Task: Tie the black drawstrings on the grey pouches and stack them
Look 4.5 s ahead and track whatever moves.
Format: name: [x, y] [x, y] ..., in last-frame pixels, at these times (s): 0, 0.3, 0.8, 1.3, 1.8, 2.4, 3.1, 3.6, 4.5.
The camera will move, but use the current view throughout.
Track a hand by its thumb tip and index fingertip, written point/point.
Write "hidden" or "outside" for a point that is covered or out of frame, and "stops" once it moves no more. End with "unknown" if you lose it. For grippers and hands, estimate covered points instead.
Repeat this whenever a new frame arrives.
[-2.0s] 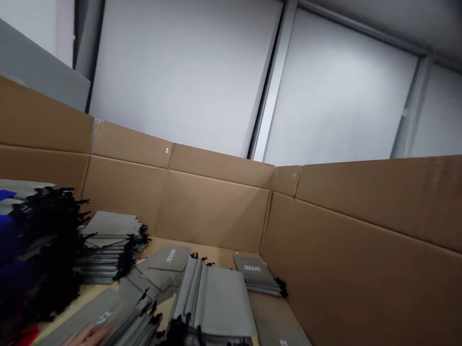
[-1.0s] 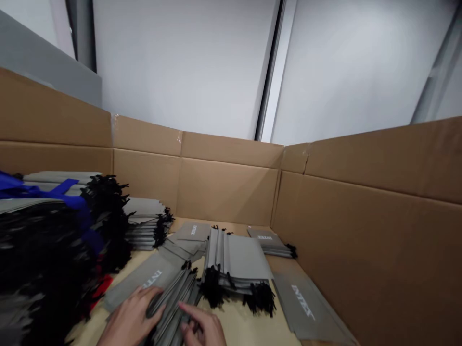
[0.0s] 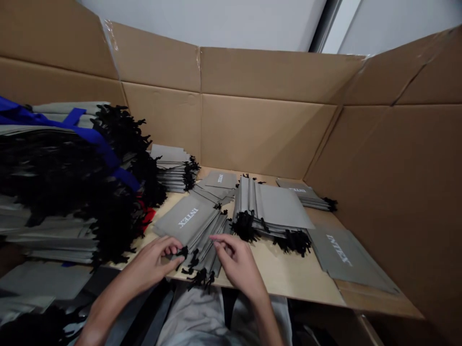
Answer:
left hand: [183, 254]/[183, 249] [189, 242]/[187, 242] [196, 245]/[198, 244] [195, 242]/[193, 246] [193, 243]/[190, 245] [193, 246]/[189, 248] [196, 253]/[193, 257] [195, 249]/[192, 254] [195, 247]/[195, 243]
right hand: [216, 241]/[207, 239] [201, 238]/[193, 237] [206, 248]/[199, 246] [202, 250]/[197, 246] [199, 249]/[197, 246] [200, 252]/[195, 249] [202, 260]/[199, 254] [201, 259]/[198, 254] [197, 245]/[193, 238]

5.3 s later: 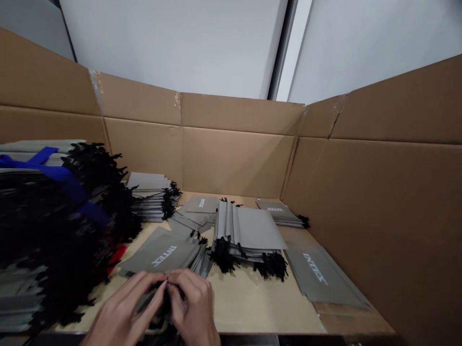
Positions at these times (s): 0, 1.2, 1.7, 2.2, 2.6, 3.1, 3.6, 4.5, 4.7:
grey INTEX drawstring pouch: [159, 255] [160, 255] [161, 258] [167, 255] [162, 258] [158, 265] [165, 258] [169, 246] [172, 246]
left hand: [157, 295]/[167, 288] [149, 306]/[155, 290] unknown
right hand: [172, 287]/[161, 288] [178, 284]/[168, 287] [181, 284]/[171, 287] [182, 280]/[175, 284] [178, 284]/[173, 286] [181, 286]/[173, 297] [199, 271]/[193, 270] [190, 280]/[180, 266] [188, 277]/[182, 262]

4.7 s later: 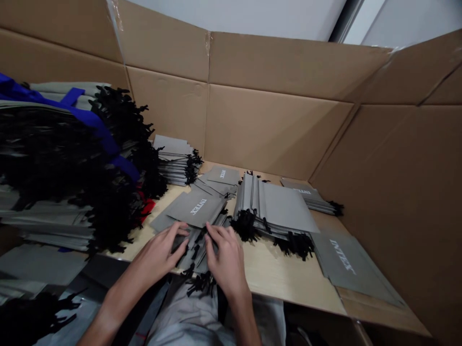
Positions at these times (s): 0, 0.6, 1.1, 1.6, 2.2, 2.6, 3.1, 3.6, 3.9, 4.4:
grey INTEX drawstring pouch: [164, 221] [164, 221] [172, 222] [178, 218] [179, 217] [179, 217] [170, 221] [187, 216] stops
left hand: [186, 239]/[188, 232] [184, 242]/[194, 239] [184, 235]/[190, 237] [186, 235]/[188, 230] [194, 241]/[198, 236] [192, 240]/[197, 236] [193, 242]/[199, 236] [198, 238]/[196, 232] stops
right hand: [209, 236]/[203, 223] [201, 244]/[190, 237] [195, 248]/[192, 242] [200, 241]/[195, 238] [205, 235]/[202, 235] [207, 235]/[198, 235] [195, 241]/[198, 238] [201, 236]/[198, 236] [199, 239]/[193, 237] [199, 241]/[192, 238]

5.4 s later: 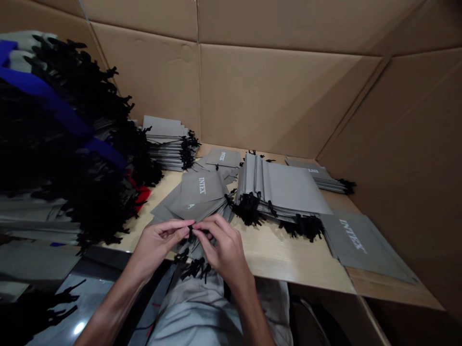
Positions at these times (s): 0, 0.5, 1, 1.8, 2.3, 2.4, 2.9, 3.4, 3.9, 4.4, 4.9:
left hand: [195, 230]/[194, 222] [196, 235]/[191, 231] [194, 240]/[189, 238] [191, 242]/[191, 242] [188, 243]/[189, 243] [188, 244]/[189, 244] [188, 244]/[191, 246] [183, 247]/[187, 249] [183, 248]/[179, 250] [180, 240]/[181, 241] [184, 241]/[184, 242]
right hand: [196, 232]/[191, 229] [196, 236]/[193, 233] [197, 240]/[192, 238] [199, 246]/[193, 242] [199, 242]/[194, 240] [198, 243]/[194, 242] [198, 246]/[195, 243] [197, 246]/[193, 244] [193, 247]/[186, 244] [189, 238]/[183, 237] [194, 240]/[185, 239]

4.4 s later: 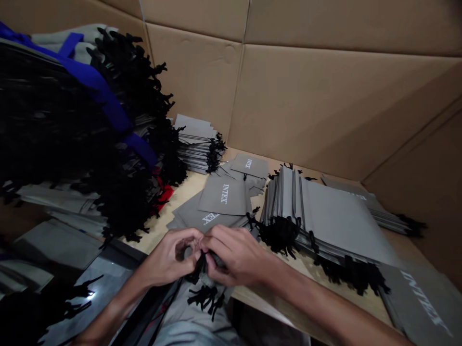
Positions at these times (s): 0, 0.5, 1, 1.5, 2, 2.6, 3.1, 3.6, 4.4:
left hand: [200, 253]/[201, 254] [204, 255]/[204, 256] [203, 252]/[200, 244] [205, 258]/[201, 241] [206, 254]/[199, 241] [206, 253]/[200, 247] [207, 252]/[196, 251] [206, 254]/[188, 255] [215, 255]/[195, 249]
right hand: [211, 254]/[205, 251] [217, 259]/[208, 255] [219, 258]/[212, 257] [219, 256]/[213, 255] stops

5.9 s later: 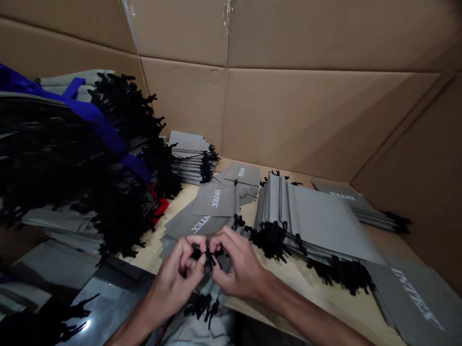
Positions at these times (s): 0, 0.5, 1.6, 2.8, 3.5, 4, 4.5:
grey INTEX drawstring pouch: [196, 226] [198, 224] [198, 227] [199, 224] [205, 227] stops
left hand: [203, 254]/[187, 266] [199, 253]/[200, 247] [204, 248]/[205, 249] [195, 252]/[198, 243] [202, 253]/[198, 249] [201, 257]/[198, 251] [195, 251]/[193, 254]
right hand: [218, 258]/[211, 255] [220, 259]/[213, 253] [216, 256]/[211, 254] [203, 248]/[199, 241] [210, 252]/[206, 252] [215, 251]/[211, 251] [216, 248]/[210, 247]

